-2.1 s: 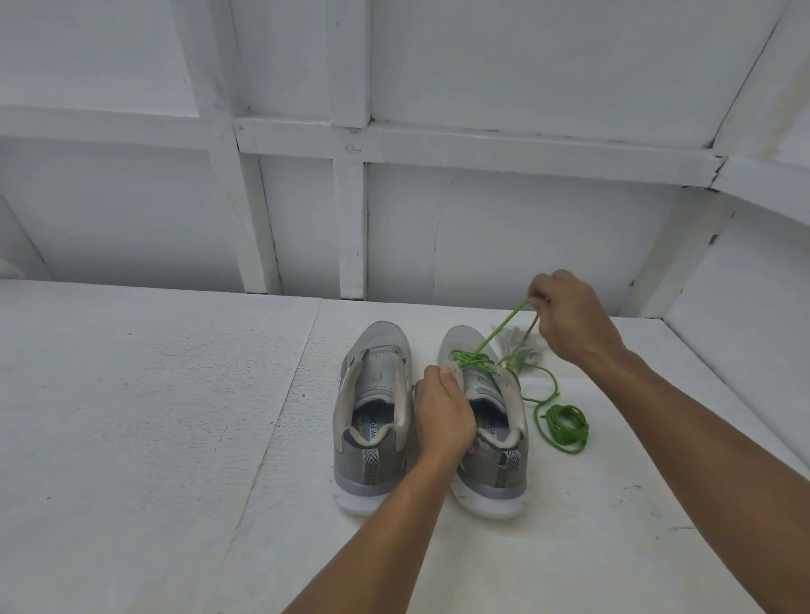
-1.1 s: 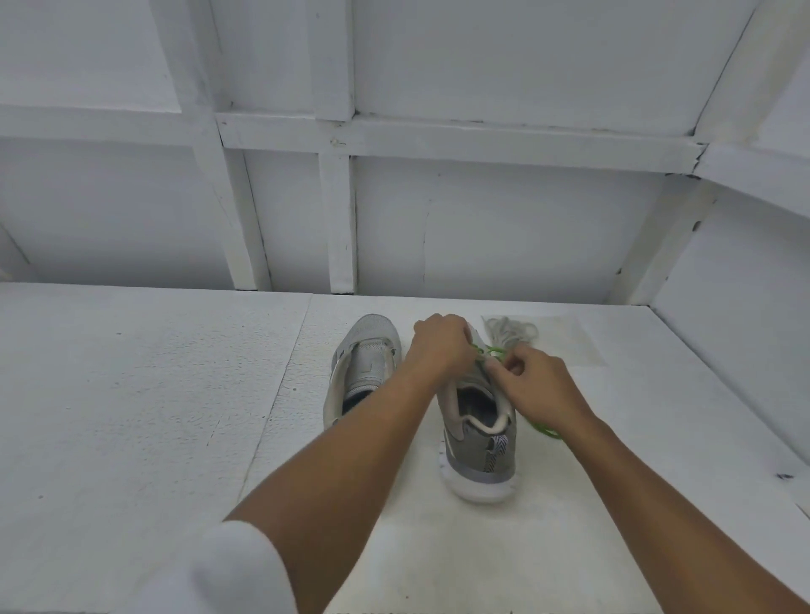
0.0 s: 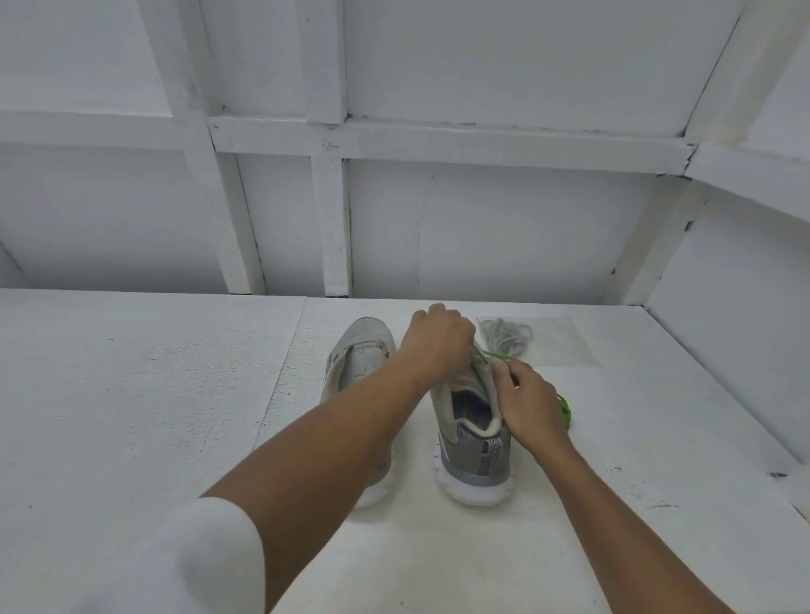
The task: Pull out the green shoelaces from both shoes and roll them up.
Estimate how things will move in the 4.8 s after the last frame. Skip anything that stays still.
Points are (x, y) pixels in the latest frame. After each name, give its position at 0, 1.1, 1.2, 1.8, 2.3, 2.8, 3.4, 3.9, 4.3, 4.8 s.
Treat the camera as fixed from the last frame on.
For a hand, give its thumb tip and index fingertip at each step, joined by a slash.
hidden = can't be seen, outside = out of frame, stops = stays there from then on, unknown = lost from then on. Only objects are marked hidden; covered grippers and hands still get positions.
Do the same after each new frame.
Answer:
green shoelace: (486, 353) (456, 347) (486, 342) (457, 345) (475, 349) (485, 350) (443, 344) (452, 348) (461, 353) (441, 344)
left hand: (462, 335)/(462, 334) (451, 311)/(441, 284) (474, 347)/(467, 330) (447, 290)/(443, 259) (461, 328)/(462, 329) (469, 334)/(476, 339) (412, 253)/(419, 249) (414, 360)/(414, 350) (434, 336)/(433, 333) (440, 348)/(442, 355)
right hand: (501, 358)/(495, 382) (501, 360)/(504, 393) (501, 360)/(503, 392) (501, 359)/(505, 394) (501, 359)/(501, 391) (502, 359)/(499, 391) (503, 361)/(504, 394) (503, 362)/(503, 394) (496, 358)/(497, 383) (455, 352)/(449, 352)

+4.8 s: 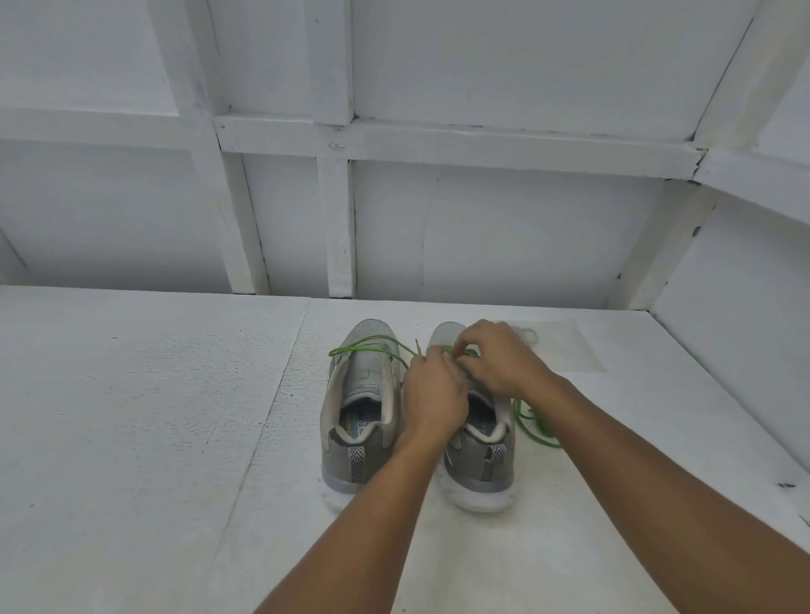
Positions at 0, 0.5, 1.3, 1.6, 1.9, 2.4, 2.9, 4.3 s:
green shoelace: (445, 348) (454, 352) (469, 352) (444, 352) (476, 349) (451, 352) (448, 354) (495, 356)
left hand: (444, 352)/(446, 359) (432, 356)/(439, 359) (432, 354)/(438, 352) (432, 354)/(437, 355) (432, 354)/(437, 351) (434, 354)/(435, 347) (433, 354)/(431, 336) (428, 355)/(425, 348)
right hand: (460, 356)/(453, 356) (480, 331)/(486, 333) (513, 311)/(513, 295) (451, 354)/(453, 355) (527, 297)/(525, 297) (457, 345)/(460, 348) (456, 347)/(451, 336) (545, 277)/(545, 286)

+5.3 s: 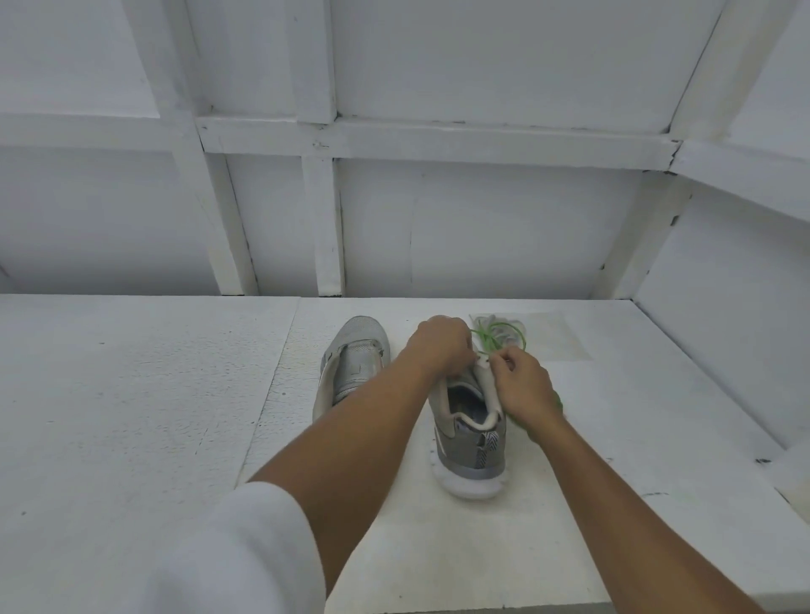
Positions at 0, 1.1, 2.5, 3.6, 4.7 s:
green shoelace: (487, 341) (468, 346) (442, 345) (394, 343) (390, 341)
left hand: (467, 348)/(462, 352) (451, 319)/(440, 292) (405, 266)/(407, 269) (457, 345)/(445, 343) (418, 350)/(430, 349)
right hand: (496, 353)/(489, 364) (499, 356)/(489, 370) (500, 357)/(490, 369) (493, 353)/(486, 366) (435, 345)/(433, 344)

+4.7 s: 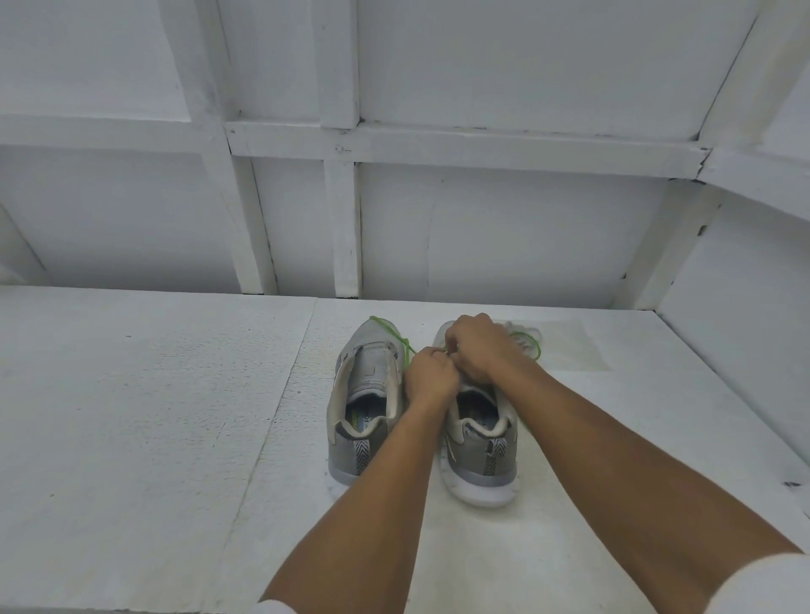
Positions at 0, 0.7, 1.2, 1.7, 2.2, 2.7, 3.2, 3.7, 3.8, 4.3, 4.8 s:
green shoelace: (405, 344) (419, 346) (421, 347) (468, 349) (473, 347) (457, 350) (446, 351) (454, 351) (458, 350) (491, 352) (489, 357)
right hand: (450, 349)/(448, 349) (453, 351)/(447, 349) (451, 356)/(446, 355) (494, 322)/(491, 300) (528, 296)/(521, 284) (484, 330)/(477, 328) (444, 349)/(443, 346) (474, 332)/(465, 335) (483, 324)/(474, 326) (522, 290)/(520, 291) (494, 329)/(507, 342)

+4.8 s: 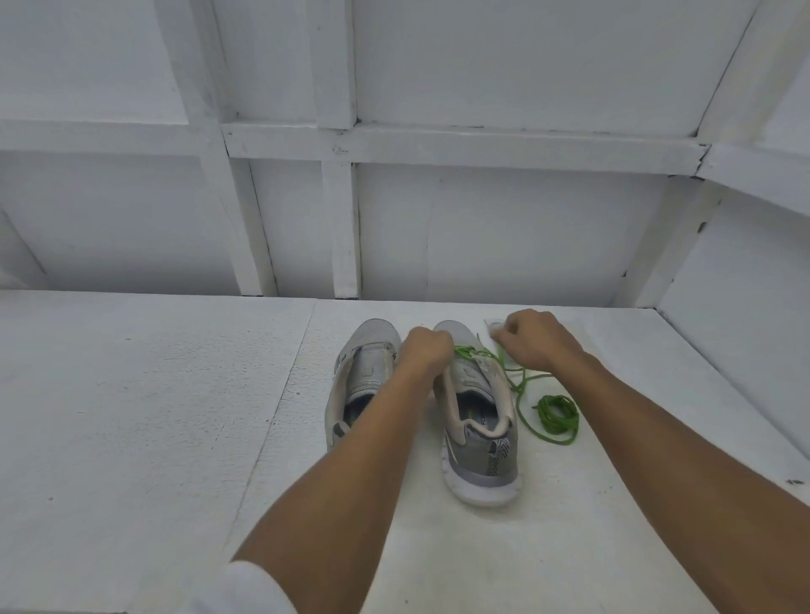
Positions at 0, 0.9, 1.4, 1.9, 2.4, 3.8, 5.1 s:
green shoelace: (487, 357) (476, 351) (515, 345) (463, 348) (465, 349) (458, 348) (458, 348)
left hand: (430, 347)/(438, 359) (446, 335)/(439, 337) (471, 355)/(460, 339) (430, 302)/(421, 289) (440, 316)/(435, 315) (447, 309)/(434, 289) (425, 323)/(411, 319)
right hand: (492, 328)/(506, 342) (493, 366)/(489, 376) (497, 370)/(493, 380) stops

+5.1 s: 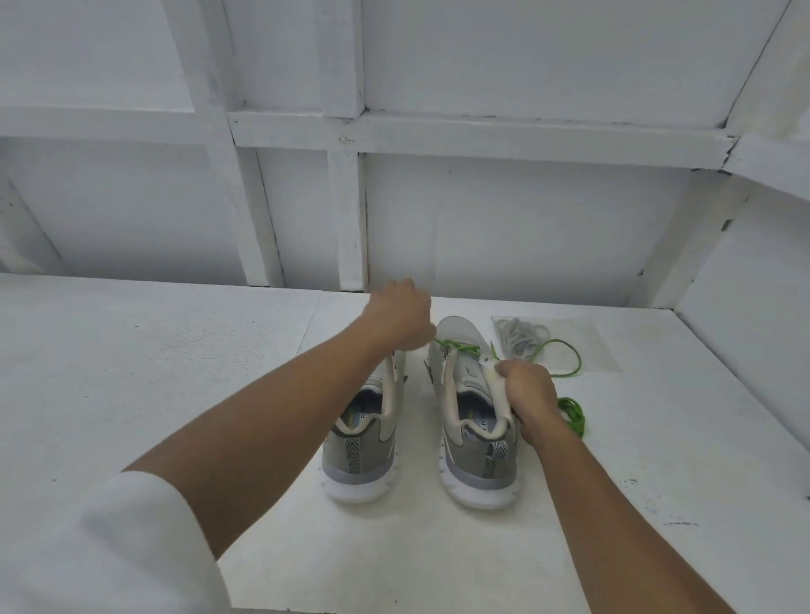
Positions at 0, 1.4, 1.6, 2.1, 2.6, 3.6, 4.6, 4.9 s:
left hand: (428, 318)/(414, 314) (432, 354)/(432, 348) stops
right hand: (503, 364)/(497, 378) (474, 325)/(469, 326) (490, 322)/(486, 309) (510, 292)/(508, 285) (466, 317)/(472, 318) (487, 307)/(490, 281) (460, 344)/(463, 344) (463, 349)/(468, 340)

